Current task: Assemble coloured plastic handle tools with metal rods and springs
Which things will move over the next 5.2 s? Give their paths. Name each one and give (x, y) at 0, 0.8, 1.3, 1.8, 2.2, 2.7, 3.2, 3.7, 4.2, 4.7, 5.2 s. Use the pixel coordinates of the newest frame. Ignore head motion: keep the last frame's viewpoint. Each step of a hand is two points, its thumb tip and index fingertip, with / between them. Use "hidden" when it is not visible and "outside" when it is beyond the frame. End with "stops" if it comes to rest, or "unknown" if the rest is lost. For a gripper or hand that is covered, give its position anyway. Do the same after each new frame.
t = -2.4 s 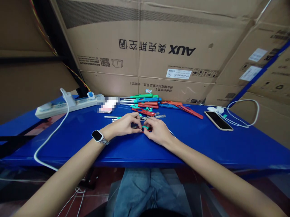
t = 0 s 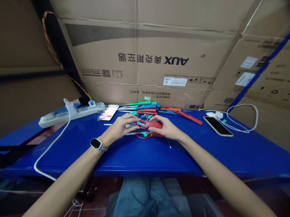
red lighter body with metal rod: (148, 134) (148, 134) (145, 135) (145, 133) (145, 130) (140, 122) (123, 120) (130, 120) (136, 124) stops
red handle cover half: (150, 125) (148, 133) (150, 133) (148, 132) (149, 130) (144, 131) (117, 131) (128, 121) (134, 124) (134, 126) (134, 127)
green plastic trigger: (145, 134) (145, 134) (144, 134) (143, 130) (141, 127) (139, 122) hidden hidden hidden hidden hidden
small green collar: hidden hidden hidden hidden hidden hidden hidden hidden (163, 109) (159, 112) (159, 115)
left hand: (140, 127)/(143, 121) (138, 128)/(138, 129) (147, 139)/(144, 133) (146, 136)/(142, 135) (144, 132)/(142, 131) (138, 111)/(141, 117) (134, 111)/(134, 114) (136, 120)/(137, 122) (140, 125)/(137, 130) stops
right hand: (150, 128)/(149, 123) (151, 137)/(150, 132) (151, 137)/(152, 134) (152, 136)/(153, 133) (148, 135)/(152, 135) (145, 126)/(146, 132) (141, 119)/(142, 121) (139, 119)/(140, 118) (163, 105)/(164, 108) (158, 109)/(160, 111) (158, 112)/(163, 115)

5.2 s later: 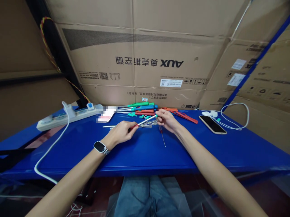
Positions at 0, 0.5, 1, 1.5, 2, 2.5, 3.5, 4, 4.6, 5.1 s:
red lighter body with metal rod: (134, 127) (134, 126) (136, 124) (136, 126) (135, 128) (136, 128) (137, 120) (138, 135) (140, 136) (136, 138)
red handle cover half: (132, 128) (132, 128) (135, 125) (134, 127) (134, 129) (135, 129) (142, 124) (143, 135) (145, 134) (142, 137)
small green collar: (156, 116) (156, 116) (147, 119) (141, 124) (139, 126) (139, 127) (130, 113) hidden hidden hidden
small purple-handled screwdriver: (162, 133) (162, 133) (162, 133) (162, 133) (162, 133) (162, 133) (162, 133) (162, 133) (162, 133) (160, 126)
left hand: (139, 127)/(136, 132) (137, 128)/(136, 132) (140, 125)/(139, 129) (140, 128)/(141, 121) (142, 130)/(143, 122) (141, 129)/(146, 120) (128, 114)/(130, 123) (133, 126)/(124, 136) (148, 138)/(148, 133) (143, 129)/(141, 129)
right hand: (156, 112)/(160, 115) (155, 113)/(160, 116) (145, 117)/(147, 118) (142, 123)/(143, 120) (140, 124)/(143, 124) (138, 124)/(144, 124) (138, 128)/(141, 131) (141, 139)/(144, 135) (159, 128)/(159, 125) (155, 122)/(155, 115)

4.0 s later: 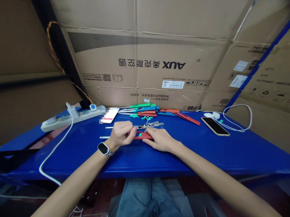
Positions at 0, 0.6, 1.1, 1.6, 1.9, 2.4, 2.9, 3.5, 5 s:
small purple-handled screwdriver: (164, 134) (164, 134) (161, 127) (143, 119) (143, 120) (148, 117) (148, 117) (156, 118) (152, 119)
left hand: (136, 127)/(127, 137) (151, 139)/(150, 134) (146, 130)/(144, 130) (133, 119)/(132, 124) (133, 120)/(131, 125) (138, 127)/(137, 126) (140, 128)/(138, 129) (150, 138)/(148, 130) (156, 112)/(152, 113)
right hand: (144, 140)/(146, 136) (161, 129)/(161, 126) (157, 123)/(157, 116) (139, 118)/(142, 117) (140, 121)/(142, 121) (145, 115)/(149, 115) (146, 114)/(150, 115) (153, 113)/(154, 115) (146, 120)/(145, 118)

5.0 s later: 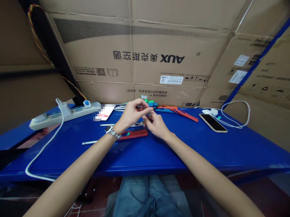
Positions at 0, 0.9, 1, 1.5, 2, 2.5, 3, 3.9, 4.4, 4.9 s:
left hand: (152, 109)/(148, 110) (150, 110)/(150, 112) (149, 109)/(152, 111) (150, 109)/(152, 110) (150, 110)/(151, 111) (149, 109)/(152, 110) (145, 134)/(144, 132) stops
right hand: (142, 117)/(141, 115) (144, 116)/(145, 113) (145, 115)/(144, 115) (145, 116)/(145, 115) (146, 116)/(145, 115) (145, 116)/(145, 115) (144, 113)/(141, 109) (141, 109)/(146, 111) (142, 110)/(145, 113) (142, 110)/(144, 113)

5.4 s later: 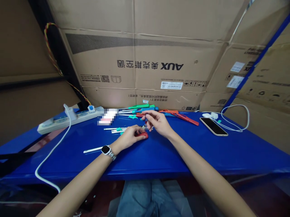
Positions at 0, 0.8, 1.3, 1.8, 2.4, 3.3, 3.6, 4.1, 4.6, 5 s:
red lighter body with metal rod: (138, 136) (137, 137) (140, 139) (146, 117) (141, 105) stops
red handle cover half: (142, 135) (141, 135) (145, 138) (149, 117) (145, 104) stops
small purple-handled screwdriver: (146, 123) (154, 122) (164, 139) (160, 135) stops
red handle shell half: (188, 119) (188, 119) (188, 119) (188, 119) (188, 119) (188, 119) (188, 119) (188, 119) (182, 117) (182, 117)
left hand: (149, 136)/(147, 135) (147, 137)/(146, 134) (146, 142)/(146, 138) (149, 120)/(151, 115) (141, 115)/(133, 106) (142, 115)/(138, 106) (142, 115)/(138, 105) (156, 112)/(157, 110) (163, 115)/(163, 114) (163, 114)/(163, 114)
right hand: (145, 114)/(143, 114) (151, 123)/(154, 126) (153, 129)/(155, 128) (147, 121)/(145, 115) (148, 104)/(147, 103) (149, 105)/(146, 103) (152, 105)/(149, 103) (172, 115)/(169, 112) (174, 117)/(173, 111) (176, 117)/(175, 112)

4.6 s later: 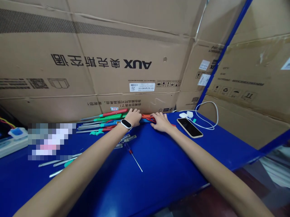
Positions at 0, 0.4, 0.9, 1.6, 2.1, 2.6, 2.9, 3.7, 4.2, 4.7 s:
red handle shell half: (159, 122) (159, 122) (155, 120) (116, 146) (98, 175) (108, 170) (109, 179) (102, 173) (102, 179) (102, 179)
red handle shell half: (151, 119) (153, 120) (151, 118) (113, 143) (98, 171) (103, 168) (105, 164) (100, 168) (112, 133) (104, 142)
blue handle shell: (144, 121) (145, 120) (146, 120) (144, 129) stops
left hand: (139, 123)/(139, 121) (139, 122)/(138, 122) (146, 121)/(146, 115) (106, 149)/(109, 146) (89, 185)/(93, 174) (100, 177)/(103, 161) (95, 173)/(101, 157) (75, 189)/(81, 174) (95, 156)/(98, 154) (95, 152)/(97, 152)
right hand: (151, 124)/(150, 117) (154, 123)/(151, 117) (154, 122)/(149, 118) (115, 149)/(104, 144) (100, 173)/(92, 161) (117, 164)/(112, 163) (117, 152)/(108, 154) (110, 176)/(112, 167) (117, 137)/(118, 135) (105, 140)/(104, 134)

